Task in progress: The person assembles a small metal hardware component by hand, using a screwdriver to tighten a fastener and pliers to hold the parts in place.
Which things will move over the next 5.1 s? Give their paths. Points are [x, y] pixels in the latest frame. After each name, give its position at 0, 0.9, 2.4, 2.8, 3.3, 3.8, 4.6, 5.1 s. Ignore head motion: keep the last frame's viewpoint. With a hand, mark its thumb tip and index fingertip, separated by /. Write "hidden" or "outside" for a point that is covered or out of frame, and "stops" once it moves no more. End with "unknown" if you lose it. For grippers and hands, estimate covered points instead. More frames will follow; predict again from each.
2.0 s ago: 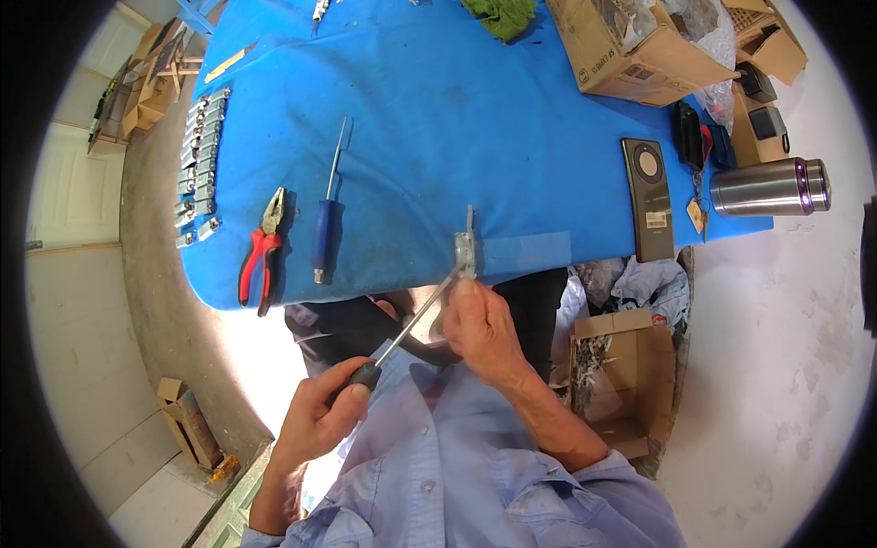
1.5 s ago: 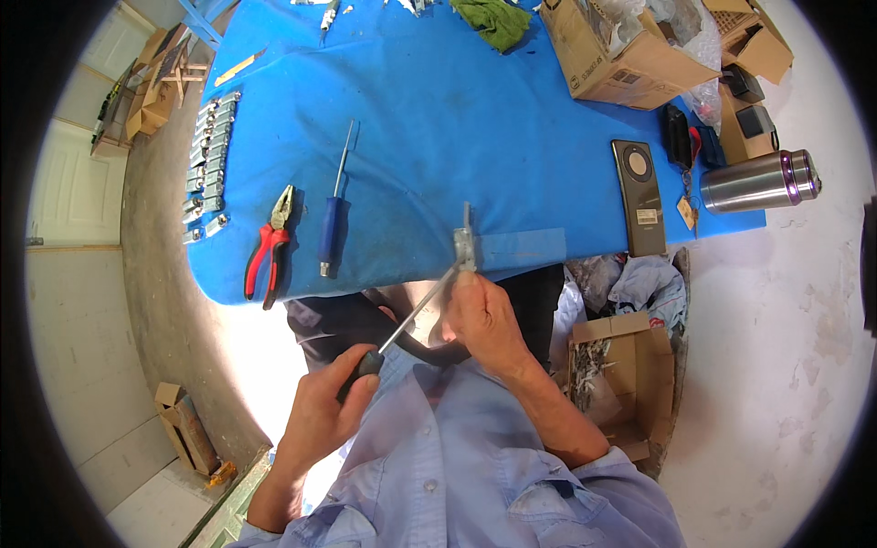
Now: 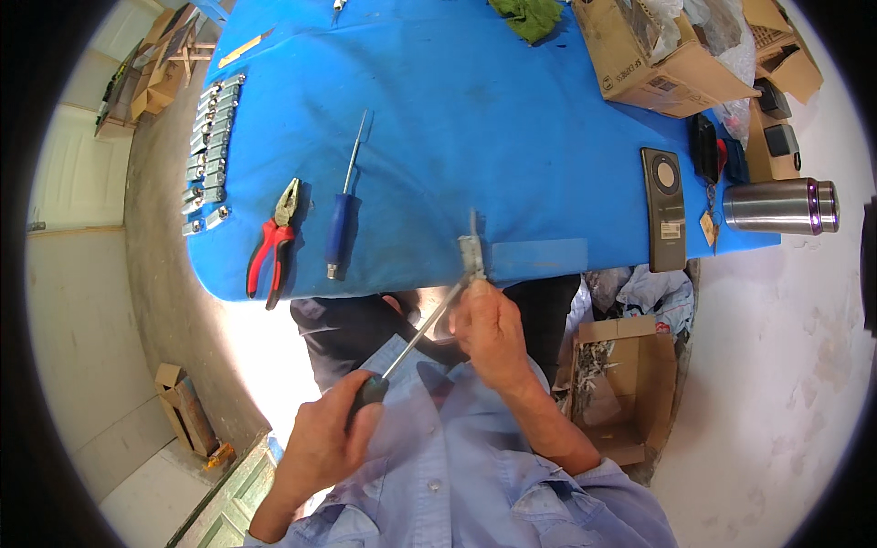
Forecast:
green-handled screwdriver: [395, 364] [395, 360] [403, 350] [401, 349] [411, 348] [378, 351] [395, 369] [402, 383]
metal-capped white plastic damper body: [471, 259] [474, 257] [480, 255] [478, 256] [477, 252] [484, 264] [490, 273] [496, 276]
thin forked metal bracket: [474, 233] [481, 230] [486, 227] [486, 227] [480, 222] [473, 233] [485, 247] [494, 255]
left hand: [375, 412]/[369, 383] [377, 403]/[371, 375] [388, 376]/[396, 373] [386, 373]/[396, 378] [387, 365]/[413, 382] [370, 392]/[361, 362] [377, 412]/[372, 374] [387, 427]/[380, 387]
right hand: [480, 281]/[467, 322] [475, 280]/[462, 319] [470, 280]/[460, 310] [471, 282]/[461, 315] [463, 280]/[459, 303] [474, 292]/[474, 297] [487, 296]/[474, 299] [497, 292]/[480, 305]

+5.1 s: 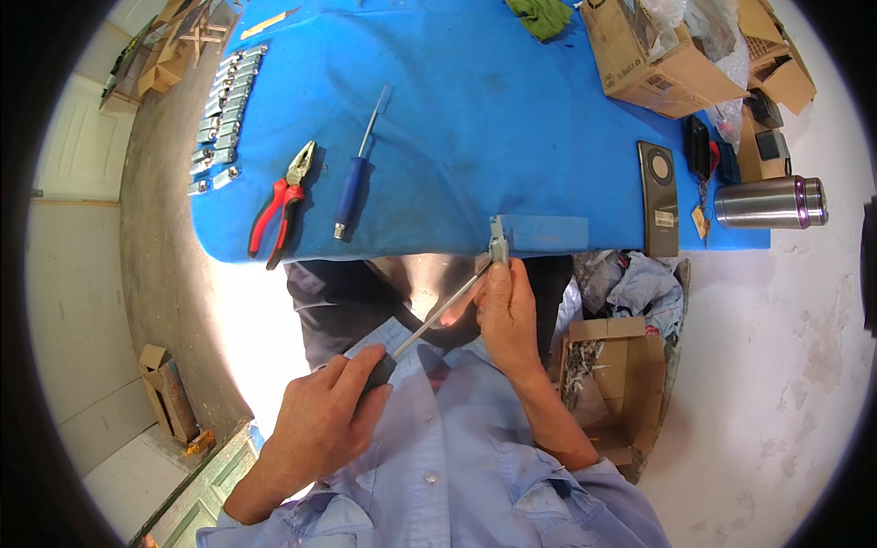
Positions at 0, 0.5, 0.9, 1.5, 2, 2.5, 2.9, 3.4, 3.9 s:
green-handled screwdriver: [401, 349] [401, 339] [404, 344] [411, 305] [413, 340] [410, 342] [414, 358] [416, 324] [409, 335]
metal-capped white plastic damper body: [499, 252] [500, 252] [499, 257] [521, 243] [505, 261] [495, 269] [490, 272] [492, 271] [496, 282]
thin forked metal bracket: [497, 232] [501, 232] [495, 238] [520, 225] [504, 246] [491, 255] [485, 261] [486, 263] [490, 273]
left hand: [383, 397]/[379, 352] [384, 383]/[388, 344] [387, 386]/[396, 347] [360, 353]/[390, 305] [398, 383]/[402, 349] [402, 378]/[409, 360] [415, 379]/[425, 367] [402, 353]/[399, 334] [377, 365]/[387, 330]
right hand: [499, 267]/[481, 281] [508, 263]/[488, 296] [497, 267]/[483, 285] [525, 253]/[504, 290] [499, 274]/[490, 279] [489, 277]/[486, 265] [485, 280]/[482, 265] [483, 277]/[485, 271] [487, 294]/[484, 293]

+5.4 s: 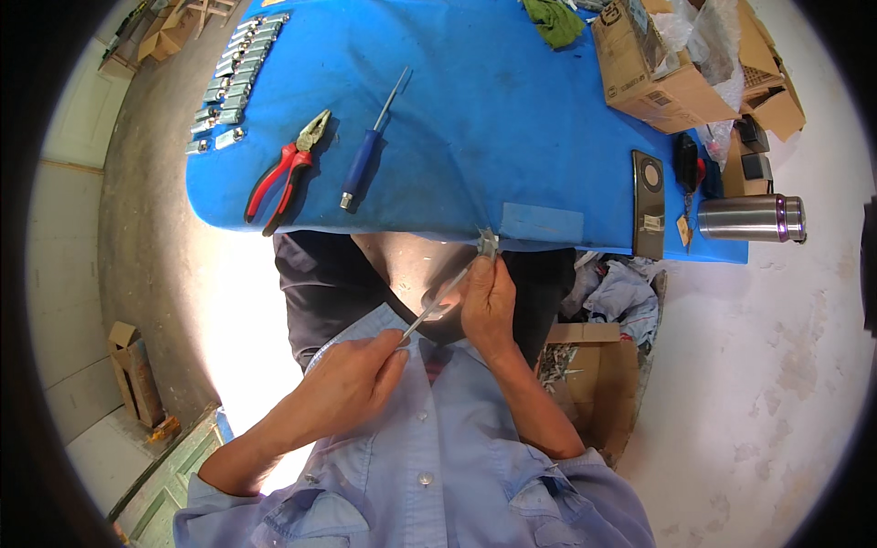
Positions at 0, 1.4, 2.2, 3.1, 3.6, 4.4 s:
green-handled screwdriver: [408, 333] [393, 303] [407, 328] [399, 309] [387, 307] [429, 152]
metal-capped white plastic damper body: [488, 248] [492, 241] [486, 250] [484, 253] [509, 257] [512, 269]
thin forked metal bracket: [485, 236] [488, 223] [479, 236] [477, 243] [497, 234] [505, 238]
left hand: [397, 356]/[400, 352] [352, 331]/[362, 303] [400, 346]/[399, 346] [365, 338]/[372, 306] [352, 335]/[360, 306] [414, 186]/[413, 155]
right hand: [478, 260]/[464, 274] [482, 245]/[465, 273] [472, 260]/[460, 267] [472, 261]/[455, 271] [495, 262]/[479, 266] [523, 272]/[509, 244]

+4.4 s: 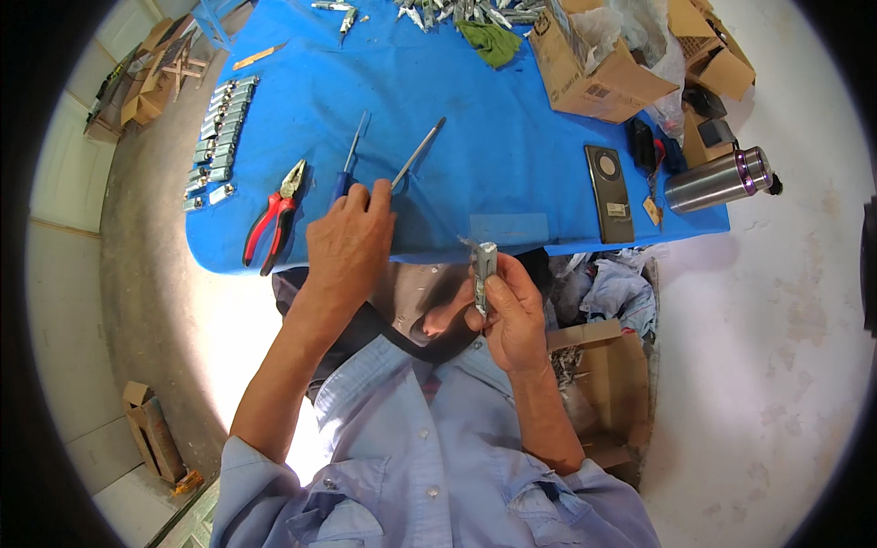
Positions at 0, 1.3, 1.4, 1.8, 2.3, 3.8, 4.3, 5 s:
metal-capped white plastic damper body: [484, 275] [441, 270] [443, 273] [451, 274] [429, 270] [420, 253] [420, 274] [421, 267]
thin forked metal bracket: [473, 248] [395, 251] [397, 252] [411, 237] [411, 240] [409, 223] [431, 228] [472, 217]
left hand: [387, 217]/[381, 189] [400, 256]/[401, 235] [401, 258]/[404, 234] [418, 266]/[425, 252] [415, 267]/[421, 258] [413, 256]/[412, 248] [410, 265]/[418, 255] [389, 250]/[409, 235]
right hand: [493, 276]/[478, 254] [455, 284]/[459, 254] [456, 288]/[458, 261] [447, 288]/[453, 264] [433, 278]/[437, 267] [427, 265]/[435, 255] [446, 258]/[445, 255] [477, 250]/[461, 241]

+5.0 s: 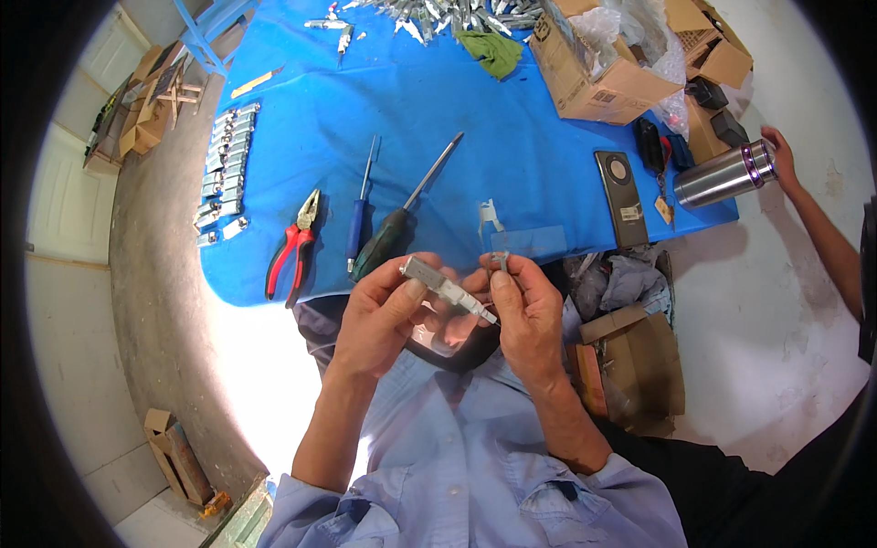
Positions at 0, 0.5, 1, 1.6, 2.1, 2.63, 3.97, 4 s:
metal-capped white plastic damper body: [448, 290] [439, 284] [445, 291] [429, 310] [446, 308] [460, 291] [481, 307] [480, 308]
thin forked metal bracket: [493, 237] [506, 241] [525, 245] [583, 372] [581, 377] hidden hidden hidden
left hand: [415, 276]/[432, 258] [401, 267]/[417, 256] [405, 270]/[416, 265] [399, 283]/[409, 281] [418, 281]/[426, 275] [424, 273]/[427, 267] [474, 330]/[469, 313] [473, 329]/[468, 312]
right hand: [501, 269]/[484, 261] [507, 275]/[493, 264] [533, 276]/[518, 267] [593, 378]/[589, 379] [596, 379]/[593, 380] [537, 323]/[538, 305] [508, 264]/[492, 279] [509, 264]/[492, 279]

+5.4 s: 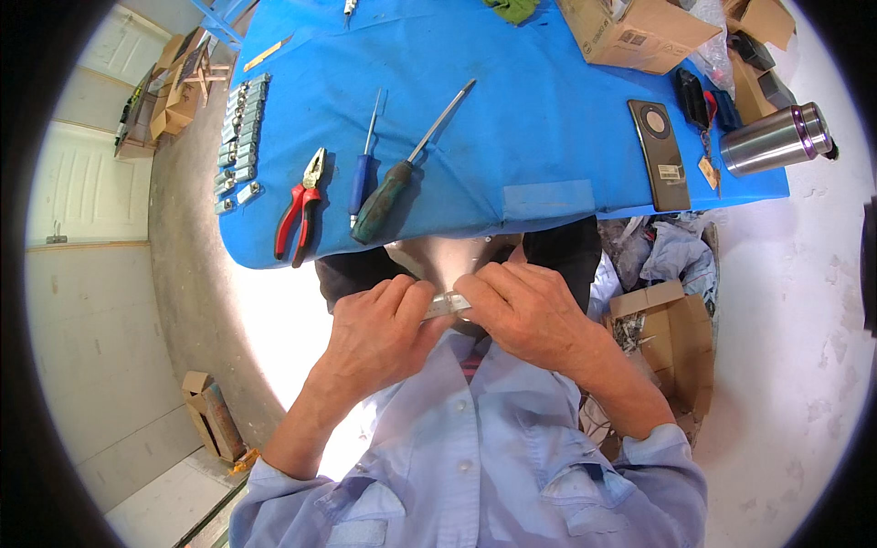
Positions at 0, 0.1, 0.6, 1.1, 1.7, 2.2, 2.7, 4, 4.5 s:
metal-capped white plastic damper body: [454, 303] [451, 302] [453, 302] [449, 325] [448, 317] [450, 298] [448, 329] [428, 335] [432, 330]
left hand: [447, 316]/[425, 300] [444, 317]/[417, 307] [446, 319]/[415, 316] [429, 324]/[416, 355] [437, 333]/[404, 330] [443, 314]/[409, 323] [436, 347]/[401, 350] [403, 286]/[418, 339] [397, 283]/[415, 324]
right hand: [471, 313]/[472, 290] [467, 313]/[471, 290] [462, 313]/[471, 290] [454, 340]/[455, 312] [454, 326]/[465, 305] [450, 309]/[461, 294] [453, 343]/[466, 329] [423, 355]/[437, 350] [422, 343]/[435, 337]

